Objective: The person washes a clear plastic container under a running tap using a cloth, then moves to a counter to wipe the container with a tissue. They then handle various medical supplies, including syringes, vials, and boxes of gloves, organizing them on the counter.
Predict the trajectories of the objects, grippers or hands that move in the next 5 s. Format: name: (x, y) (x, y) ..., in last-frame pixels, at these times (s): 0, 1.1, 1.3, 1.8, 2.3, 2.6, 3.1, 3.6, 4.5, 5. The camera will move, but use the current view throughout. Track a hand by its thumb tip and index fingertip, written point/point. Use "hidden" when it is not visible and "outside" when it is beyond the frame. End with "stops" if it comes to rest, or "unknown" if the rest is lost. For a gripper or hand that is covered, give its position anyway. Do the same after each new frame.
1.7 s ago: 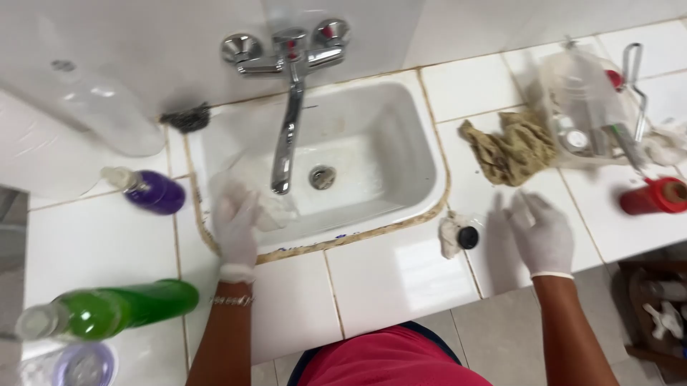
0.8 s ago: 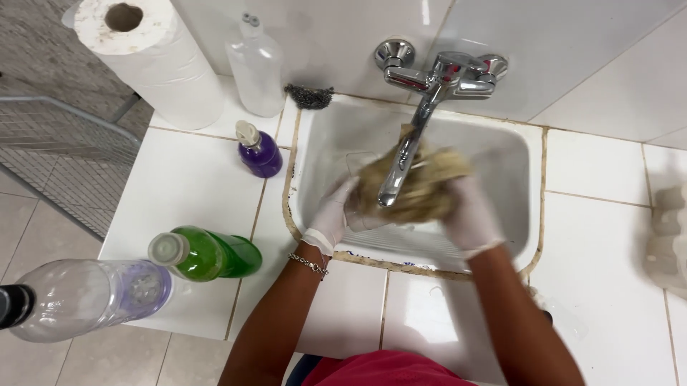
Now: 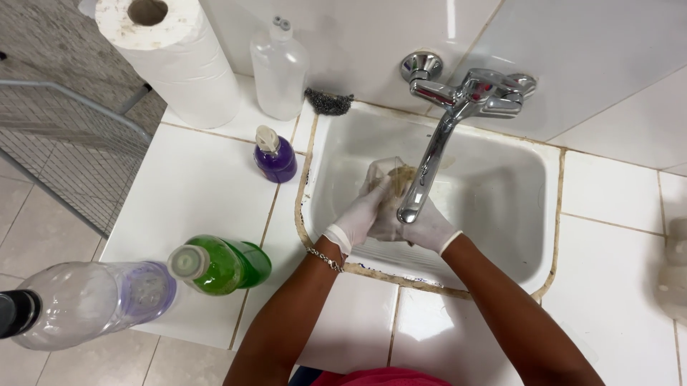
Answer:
clear plastic container: (386, 197) (377, 193) (375, 191) (377, 187) (372, 190) (376, 199) (377, 205) (389, 204) (381, 213) (378, 209)
tan cleaning cloth: (400, 188) (381, 188) (381, 190) (383, 183) (375, 205) (373, 216) (377, 221) (395, 198) (385, 211) (399, 235)
left hand: (400, 168)/(376, 162) (393, 170)/(366, 159) (392, 178)/(365, 154) (386, 173)/(361, 146) (383, 174)/(368, 159) (387, 179)/(375, 163) (380, 171)/(363, 171) (405, 231)/(395, 171) (395, 245)/(389, 190) (393, 237)/(383, 186)
right hand: (377, 218)/(390, 215) (388, 204)/(390, 201) (387, 200)/(387, 198) (386, 180)/(382, 179) (376, 193)/(367, 192) (377, 235)/(378, 232) (366, 245)/(367, 234) (404, 197)/(402, 198) (381, 231)/(384, 229) (405, 245)/(408, 246)

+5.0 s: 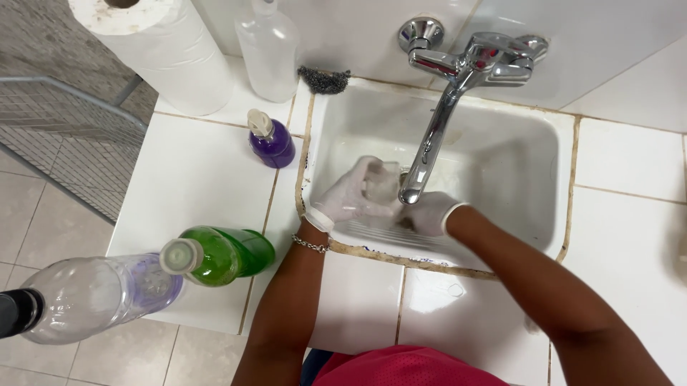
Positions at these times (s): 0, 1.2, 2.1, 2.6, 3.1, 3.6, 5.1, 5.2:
clear plastic container: (381, 189) (414, 208) (481, 207) (482, 209) (469, 207) (474, 215) stops
tan cleaning cloth: (406, 214) (451, 189) (510, 215) (532, 204) (489, 226) (502, 230) (518, 210) (523, 193)
left hand: (397, 216)/(385, 164) (431, 226)/(420, 183) (500, 226)/(468, 174) (513, 227)/(461, 174) (502, 224)/(452, 183) (501, 235)/(460, 190) (483, 245)/(485, 209) (467, 239)/(489, 220)
right hand: (412, 224)/(415, 225) (458, 194)/(447, 178) (495, 202)/(494, 198) (556, 194)/(537, 186) (493, 215)/(488, 216) (500, 204)/(502, 215) (521, 189)/(516, 188) (520, 197)/(517, 183)

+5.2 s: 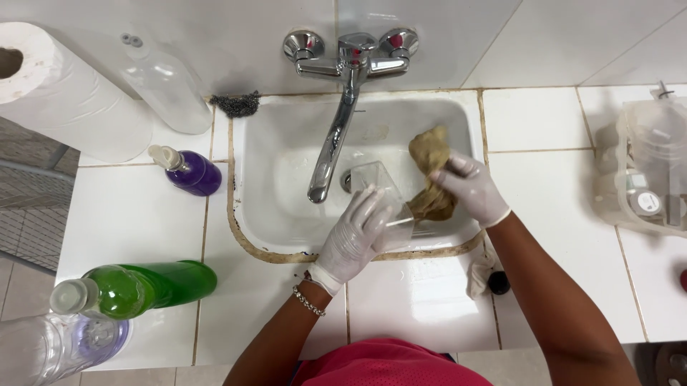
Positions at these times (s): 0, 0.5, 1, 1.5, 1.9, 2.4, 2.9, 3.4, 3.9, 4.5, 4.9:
clear plastic container: (382, 202) (375, 203) (378, 184) (372, 195) (314, 200) (335, 211) (314, 193) (298, 191) (312, 198) (315, 201) (322, 201)
tan cleaning cloth: (432, 172) (413, 221) (406, 213) (411, 206) (359, 208) (377, 214) (369, 204) (363, 197) (318, 172) (318, 194) (293, 197)
left hand: (384, 225)/(390, 203) (384, 231)/(403, 220) (413, 219)/(366, 175) (380, 229)/(350, 163) (305, 227)/(294, 186) (328, 226)/(306, 185) (292, 176)/(298, 195) (282, 193)/(277, 188) (295, 196)/(289, 182) (295, 194)/(292, 184) (299, 191)/(294, 182)
right hand: (427, 176)/(425, 163) (390, 216)/(381, 209) (391, 197)/(385, 195) (402, 179)/(393, 179) (346, 204)/(351, 178) (356, 213)/(356, 173) (343, 212)/(341, 210) (361, 220)/(355, 200) (321, 157)/(320, 164) (314, 155)/(324, 182) (309, 154)/(319, 177)

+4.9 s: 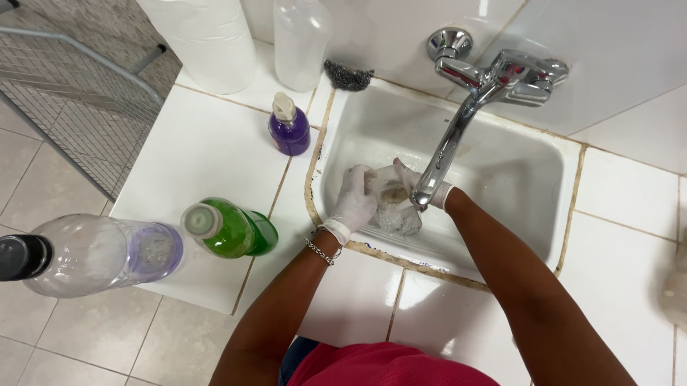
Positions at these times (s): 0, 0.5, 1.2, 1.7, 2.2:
clear plastic container: (392, 200) (393, 203) (396, 207) (392, 191) (429, 209)
tan cleaning cloth: (395, 193) (391, 170) (448, 225) (494, 233) (494, 233)
left hand: (373, 184)/(371, 173) (372, 191)/(361, 161) (374, 197)/(374, 177) (372, 173)/(350, 165) (401, 186)/(387, 184)
right hand: (399, 151)/(397, 177) (366, 158)/(361, 162) (424, 197)/(438, 236) (410, 232)/(429, 172) (464, 227)/(459, 180)

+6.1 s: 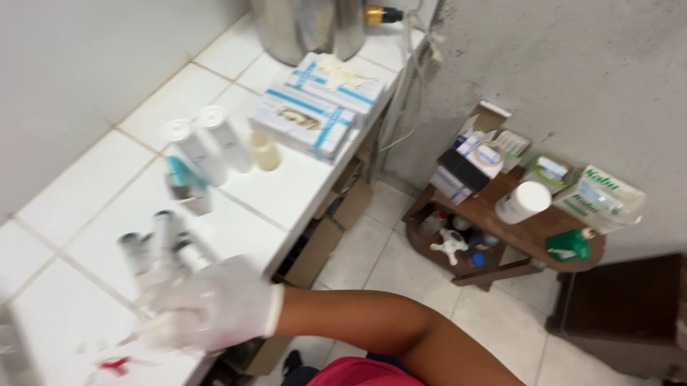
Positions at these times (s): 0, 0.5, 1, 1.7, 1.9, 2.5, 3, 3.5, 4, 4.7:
clear plastic container: hidden hidden (228, 335) (286, 224) (297, 207) (325, 195) (317, 181) (277, 184) (300, 176) (267, 194)
crumpled white tissue: (163, 328) (439, 217) (340, 223) (363, 202) (366, 195) (343, 154) (296, 157) (272, 194) (305, 152) (268, 221)
right hand: (176, 338)/(196, 311) (434, 210)/(437, 217) (353, 213)/(341, 216) (362, 199)/(369, 203) (371, 198)/(372, 202) (351, 158)/(350, 151) (306, 171)/(301, 175) (293, 197)/(300, 210) (323, 157)/(292, 133) (296, 261)/(287, 242)

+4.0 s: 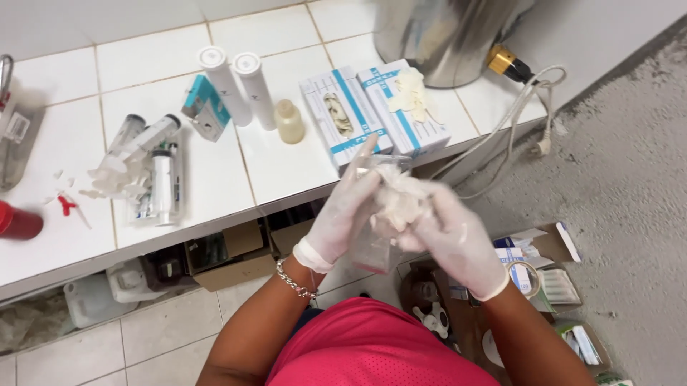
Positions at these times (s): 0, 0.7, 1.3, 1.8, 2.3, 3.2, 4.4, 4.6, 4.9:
clear plastic container: (376, 217) (343, 208) (325, 230) (314, 219) (322, 248) (313, 246) (316, 240) (317, 242) (325, 228)
crumpled white tissue: (398, 199) (328, 228) (342, 222) (316, 240) (325, 196) (319, 217) (342, 184) (342, 155) (339, 177)
left hand: (379, 171)/(376, 131) (340, 164)/(346, 140) (334, 176)/(356, 174) (301, 171)/(329, 166) (333, 201)/(351, 198) (321, 224)/(337, 187) (311, 209)/(334, 184) (302, 213)/(335, 183) (305, 191)/(321, 164)
right hand: (409, 215)/(401, 176) (322, 277)/(327, 256) (348, 237)/(338, 211) (348, 266)/(326, 253) (322, 200)/(318, 199) (333, 191)/(314, 192) (364, 169)/(338, 180) (349, 158)/(327, 166) (353, 160)/(334, 153)

